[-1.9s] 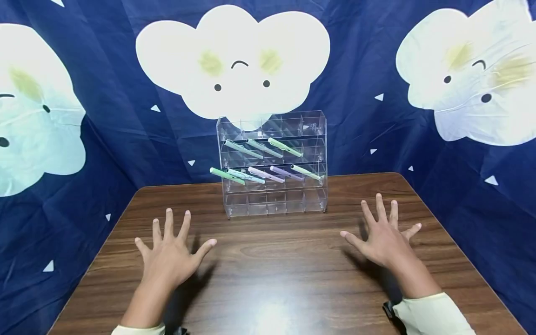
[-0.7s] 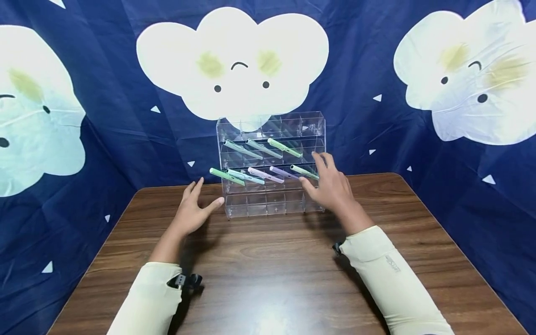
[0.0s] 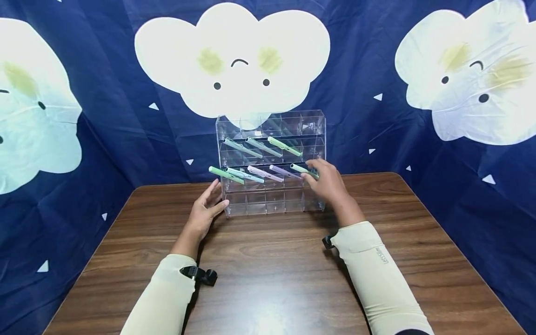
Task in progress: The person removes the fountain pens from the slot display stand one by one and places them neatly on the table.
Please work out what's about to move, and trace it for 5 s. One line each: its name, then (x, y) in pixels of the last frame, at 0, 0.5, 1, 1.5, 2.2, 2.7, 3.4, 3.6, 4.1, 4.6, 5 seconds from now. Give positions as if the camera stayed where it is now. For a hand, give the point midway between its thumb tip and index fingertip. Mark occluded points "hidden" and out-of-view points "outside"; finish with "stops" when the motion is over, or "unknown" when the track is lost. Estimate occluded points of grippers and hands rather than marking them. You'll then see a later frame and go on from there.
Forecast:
pale mint-white fountain pen: (305, 171) (305, 171) (305, 171) (305, 171) (304, 170) (305, 167) (306, 155) (305, 152) (302, 153) (294, 168) (288, 185)
right hand: (297, 168) (295, 170) (295, 171) (295, 172) (295, 171) (296, 166) (297, 153) (297, 150) (293, 151) (288, 150) (281, 165)

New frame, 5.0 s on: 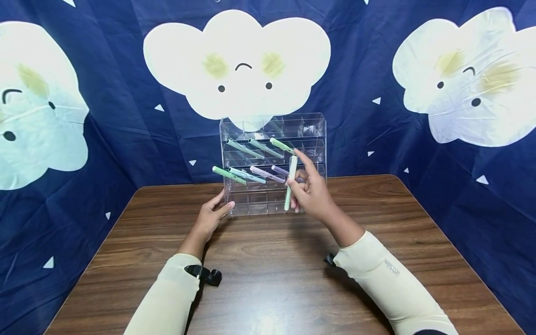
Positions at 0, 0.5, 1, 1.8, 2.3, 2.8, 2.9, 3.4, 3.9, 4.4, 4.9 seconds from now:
pale mint-white fountain pen: (291, 183) (276, 202) (261, 220) (251, 235) (250, 239) (248, 242) (247, 245) stops
right hand: (283, 164) (266, 186) (253, 206) (241, 221) (240, 225) (236, 230) (236, 231) (235, 235) (236, 235) (236, 234) (240, 232)

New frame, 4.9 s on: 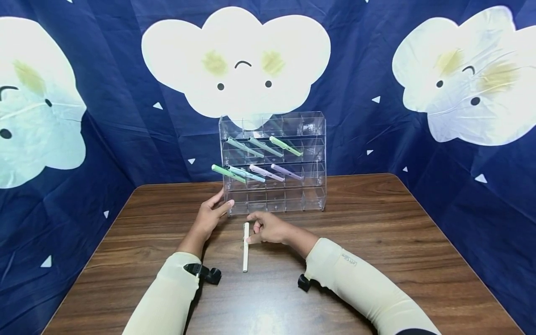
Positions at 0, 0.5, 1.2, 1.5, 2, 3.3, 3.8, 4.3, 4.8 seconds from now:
right hand: (239, 231) (248, 227) (263, 215) (271, 201) (280, 176) (275, 171) (274, 172) (274, 170) (276, 164)

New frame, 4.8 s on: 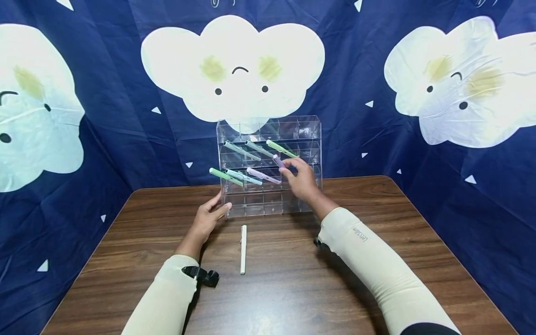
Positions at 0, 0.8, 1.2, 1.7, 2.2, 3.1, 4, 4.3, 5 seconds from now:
purple fountain pen: (284, 167) (284, 160) (283, 155) (280, 169) (275, 185) (272, 208) (261, 239) (259, 242) (255, 246)
right hand: (273, 167) (271, 155) (272, 151) (270, 164) (266, 181) (262, 190) (251, 223) (249, 227) (245, 232)

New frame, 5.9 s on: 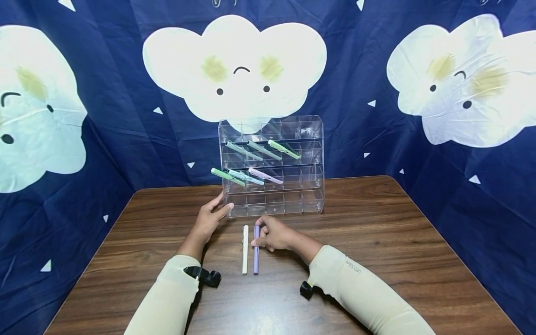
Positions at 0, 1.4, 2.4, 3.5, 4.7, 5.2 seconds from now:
right hand: (246, 236) (254, 228) (255, 190) (258, 175) stops

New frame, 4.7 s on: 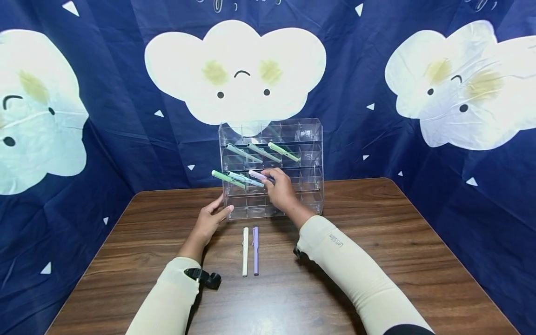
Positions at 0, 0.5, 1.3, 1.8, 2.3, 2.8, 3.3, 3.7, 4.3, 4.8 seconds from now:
pale pink fountain pen: (265, 179) (265, 178) (264, 167) (267, 166) (269, 178) (272, 202) (274, 218) (270, 234) (265, 244) (265, 247)
right hand: (254, 177) (255, 176) (254, 166) (255, 166) (257, 177) (262, 183) (262, 201) (258, 221) (254, 232) (254, 235)

